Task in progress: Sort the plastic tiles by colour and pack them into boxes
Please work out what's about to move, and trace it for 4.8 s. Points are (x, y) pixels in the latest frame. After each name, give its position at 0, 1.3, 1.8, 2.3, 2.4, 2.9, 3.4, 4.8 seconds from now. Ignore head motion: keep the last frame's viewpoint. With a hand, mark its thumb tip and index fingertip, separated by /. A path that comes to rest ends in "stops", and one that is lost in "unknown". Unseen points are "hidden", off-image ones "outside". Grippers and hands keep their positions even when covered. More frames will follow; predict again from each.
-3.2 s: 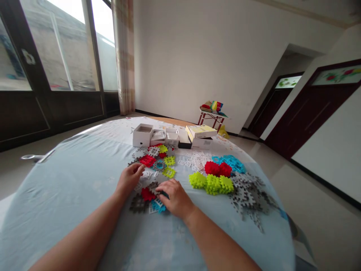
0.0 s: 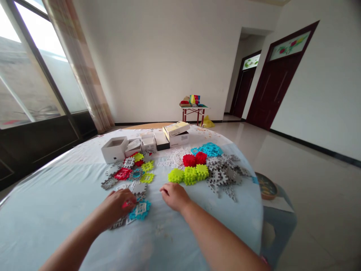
grey frame tile: (130, 203) (149, 183) (220, 173) hidden hidden hidden hidden hidden
grey solid tile: (139, 189) (139, 189) (139, 189) (139, 189) (139, 189) (139, 189) (137, 189) (238, 175)
left hand: (135, 203)/(136, 205) (151, 177)/(149, 184) (224, 181)/(223, 179) (189, 172)/(188, 169) (168, 172)/(167, 170) (141, 187)/(138, 186) (137, 193)/(133, 183) (209, 164)/(205, 157)

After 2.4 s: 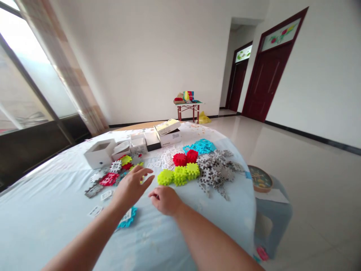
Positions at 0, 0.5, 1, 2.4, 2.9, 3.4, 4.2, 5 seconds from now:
grey solid tile: (123, 194) (123, 194) (122, 196) (226, 174) (226, 174) hidden hidden hidden
red solid tile: (106, 215) (106, 215) (106, 215) (106, 215) (106, 215) (106, 214) (105, 213) (177, 158)
left hand: (152, 177)/(152, 174) (126, 194)/(123, 193) (122, 201)/(119, 190) (196, 163)/(193, 156) (113, 193)/(114, 191) (110, 214)/(111, 202) (106, 220)/(109, 197) (181, 160)/(178, 151)
right hand: (152, 198)/(149, 197) (152, 199)/(147, 200) (152, 200)/(147, 199) (151, 189)/(150, 184) (152, 199)/(147, 200) (151, 199)/(147, 201) (150, 199)/(146, 201) (152, 196)/(147, 198)

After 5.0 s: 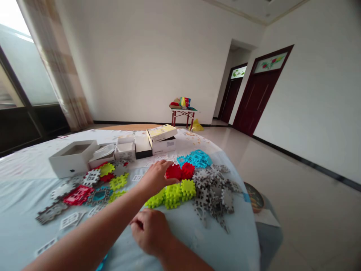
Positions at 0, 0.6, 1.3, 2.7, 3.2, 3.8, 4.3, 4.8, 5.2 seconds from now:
grey frame tile: (51, 213) (51, 213) (45, 215) (70, 205) (209, 190) hidden hidden hidden hidden
red frame tile: (78, 195) (78, 195) (78, 195) (78, 195) (78, 195) (78, 195) (76, 202) (78, 201) (77, 196)
left hand: (178, 178)/(176, 165) (183, 167)/(179, 156) (52, 216)/(47, 207) (78, 214)/(75, 194) (209, 206)/(207, 182) (118, 209)/(123, 199) (75, 207)/(68, 201) (75, 205)/(74, 202) (81, 197)/(82, 197)

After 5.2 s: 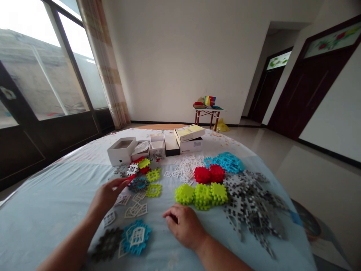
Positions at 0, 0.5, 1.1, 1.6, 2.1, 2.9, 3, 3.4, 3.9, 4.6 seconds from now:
red frame tile: (126, 180) (123, 188) (151, 176) (202, 171) (203, 172) (203, 172) (203, 172) (203, 172) (203, 172) hidden
small red tile: hidden hidden hidden (125, 188) (125, 188) (125, 188) (125, 188) (114, 193) (122, 177) (204, 170)
left hand: (129, 182)/(129, 181) (122, 189)/(117, 179) (152, 185)/(152, 170) (205, 177)/(202, 160) (138, 172)/(138, 172) (115, 188)/(113, 185) (114, 192)/(115, 182) (111, 196)/(120, 187) (125, 183)/(125, 171) (200, 173)/(202, 157)

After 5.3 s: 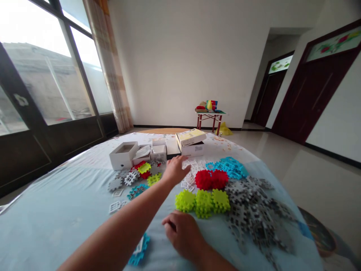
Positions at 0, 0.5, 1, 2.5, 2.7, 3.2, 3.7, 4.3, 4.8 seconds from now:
lime green solid tile: (144, 168) (146, 169) (147, 180) (186, 199) (186, 199) (186, 199) (186, 199) hidden hidden
lime green frame tile: (155, 196) (155, 196) (155, 196) (155, 196) (155, 196) (155, 195) (176, 187) (186, 197) (187, 199)
left hand: (189, 167)/(187, 159) (148, 172)/(148, 172) (142, 178)/(143, 178) (185, 180)/(181, 172) (161, 177)/(159, 172) (156, 203)/(161, 187) (176, 191)/(174, 181) (184, 205)/(189, 185) (157, 184)/(157, 176)
right hand: (168, 226)/(163, 226) (167, 226)/(161, 226) (167, 228)/(161, 228) (163, 235)/(159, 233) stops

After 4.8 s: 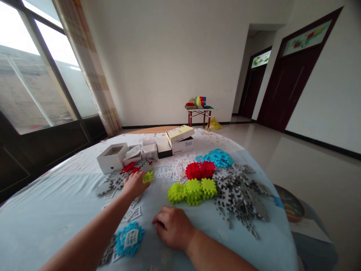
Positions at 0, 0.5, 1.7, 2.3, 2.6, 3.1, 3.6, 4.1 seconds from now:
lime green frame tile: (148, 177) (145, 181) (147, 176) (147, 177) (141, 178) (148, 195) (180, 180) (201, 183)
left hand: (149, 181)/(149, 174) (144, 188)/(143, 177) (144, 180)/(146, 177) (145, 181)/(145, 181) (137, 176)/(138, 180) (144, 200)/(146, 197) (180, 189)/(178, 185) (202, 193)/(204, 177)

